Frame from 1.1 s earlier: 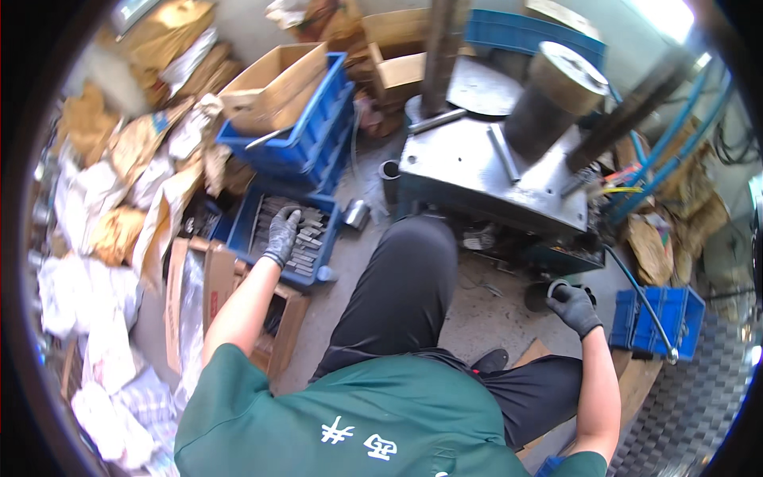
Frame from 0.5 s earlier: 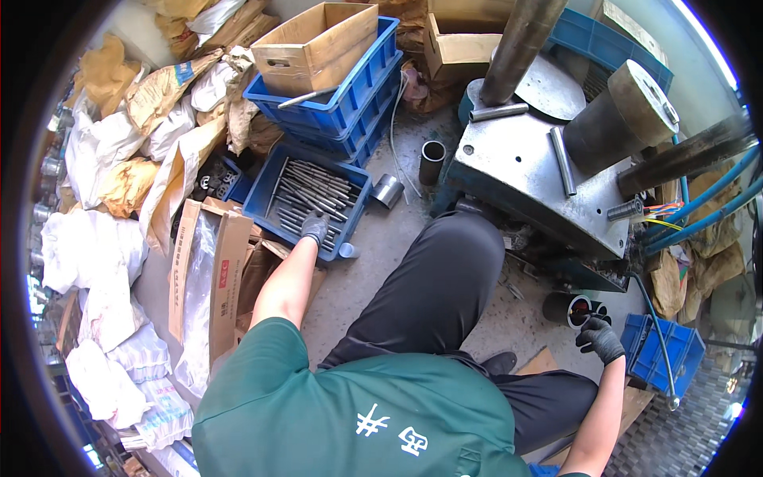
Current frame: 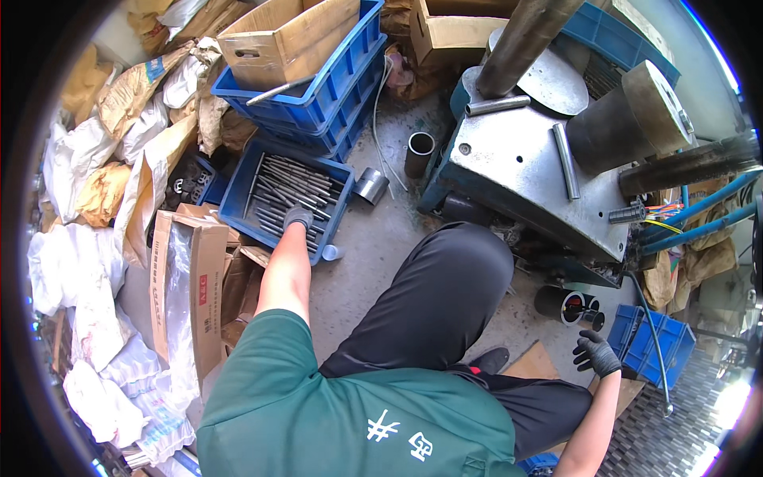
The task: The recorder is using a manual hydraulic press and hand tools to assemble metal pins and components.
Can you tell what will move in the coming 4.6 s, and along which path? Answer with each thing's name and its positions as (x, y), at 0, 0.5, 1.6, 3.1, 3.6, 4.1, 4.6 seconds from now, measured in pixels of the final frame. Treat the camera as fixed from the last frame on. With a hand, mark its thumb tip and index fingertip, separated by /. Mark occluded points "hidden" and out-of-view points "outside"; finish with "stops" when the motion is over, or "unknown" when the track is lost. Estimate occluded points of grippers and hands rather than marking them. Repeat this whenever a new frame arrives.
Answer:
steel shaft: hidden hidden (621, 176) (611, 284) (615, 293) (604, 336) (515, 429)
left hand: (303, 210)/(296, 206) (302, 213)/(291, 202) (617, 208)/(618, 192) (584, 296)/(586, 293) (582, 304)/(586, 294) (579, 311)/(587, 303) (557, 325)/(566, 320)
right hand: (579, 338)/(579, 332) (581, 329)/(569, 342) (576, 320)/(575, 310) (644, 297)/(643, 289) (632, 296)/(629, 282) (609, 327)/(603, 326) (527, 430)/(522, 430)

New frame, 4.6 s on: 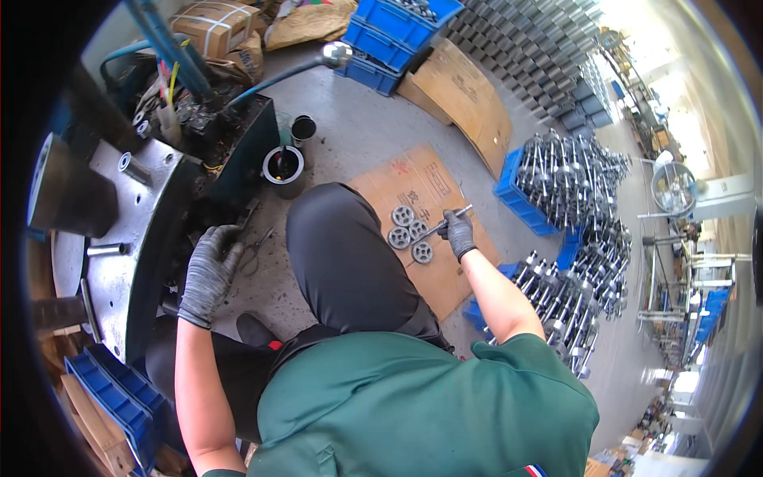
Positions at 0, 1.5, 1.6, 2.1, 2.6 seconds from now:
steel shaft: (440, 225) (436, 250) (431, 248) hidden hidden
left hand: (239, 247)/(238, 231) (247, 280)/(241, 272) (246, 280)/(240, 272) (250, 274)/(246, 266) (257, 263)/(252, 255)
right hand: (445, 209)/(445, 215) (420, 246)/(431, 238) (418, 246)/(428, 236) (417, 249)/(418, 239) (427, 236)/(426, 228)

